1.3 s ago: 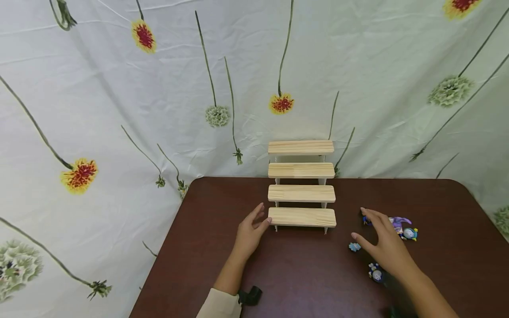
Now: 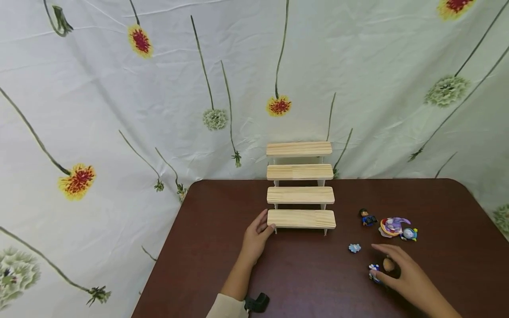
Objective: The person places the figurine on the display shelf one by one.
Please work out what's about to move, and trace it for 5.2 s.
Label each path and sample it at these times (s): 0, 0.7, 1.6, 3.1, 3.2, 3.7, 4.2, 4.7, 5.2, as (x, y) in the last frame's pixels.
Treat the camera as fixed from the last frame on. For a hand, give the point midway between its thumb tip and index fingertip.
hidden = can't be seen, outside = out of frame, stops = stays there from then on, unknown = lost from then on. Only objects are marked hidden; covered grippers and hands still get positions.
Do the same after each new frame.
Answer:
dark-haired blue and white figurine: (375, 273) (375, 273) (377, 269) (374, 251) (373, 250) (366, 244) (358, 242) (354, 233) (344, 228)
right hand: (358, 256) (359, 269) (362, 271) (363, 249) (362, 248) (354, 242) (345, 238) (342, 229) (334, 223)

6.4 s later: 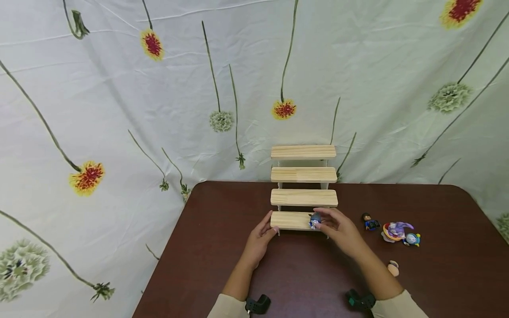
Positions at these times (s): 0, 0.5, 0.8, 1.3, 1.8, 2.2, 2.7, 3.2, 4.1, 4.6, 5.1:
dark-haired blue and white figurine: (315, 222) (303, 220) (294, 218) (288, 218) stops
right hand: (304, 216) (291, 215) (284, 213) (278, 212) (275, 213) (275, 213) (278, 212) (282, 212) (296, 212) (307, 218) (318, 219)

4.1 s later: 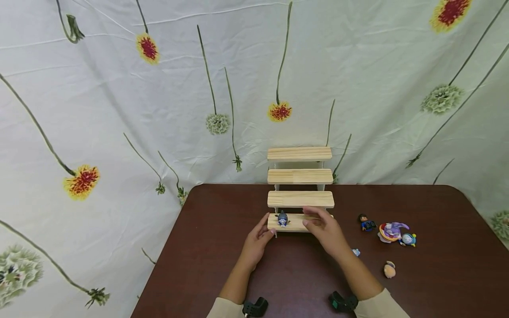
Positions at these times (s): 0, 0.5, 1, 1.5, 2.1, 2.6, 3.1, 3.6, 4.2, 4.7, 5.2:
right hand: (293, 214) (304, 219) (315, 220) (324, 226) (333, 234) (339, 238) (338, 243) stops

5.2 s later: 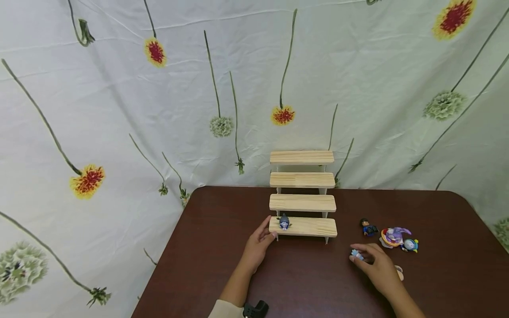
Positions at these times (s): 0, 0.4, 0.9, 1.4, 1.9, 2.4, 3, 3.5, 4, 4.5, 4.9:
small light blue figurine: (356, 254) (354, 253) (350, 249) (345, 243) (338, 236) (333, 231) (322, 227) (314, 226) (309, 226) (305, 224) (304, 224)
right hand: (339, 250) (338, 250) (333, 246) (332, 240) (325, 234) (320, 229) (309, 226) (303, 225) (297, 225) (293, 224) (293, 223)

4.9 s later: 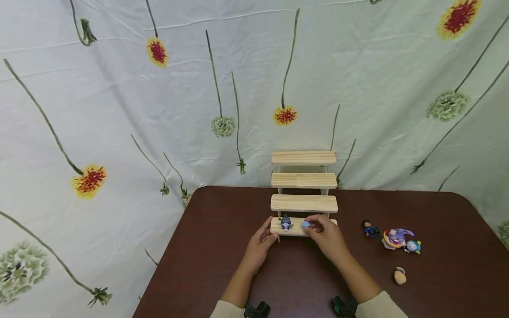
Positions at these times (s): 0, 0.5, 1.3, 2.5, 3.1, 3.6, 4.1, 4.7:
right hand: (294, 224) (294, 225) (294, 224) (304, 219) (314, 221) (323, 223) (334, 229) (347, 234)

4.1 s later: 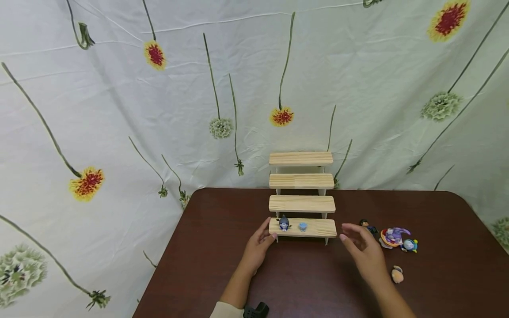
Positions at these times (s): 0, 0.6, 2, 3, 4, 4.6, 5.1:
round peach-colored figurine: (397, 275) (397, 275) (397, 275) (397, 274) (396, 273) (398, 269) (395, 263)
right hand: (332, 229) (344, 234) (378, 254) (381, 264) (381, 268) (383, 263) (379, 254)

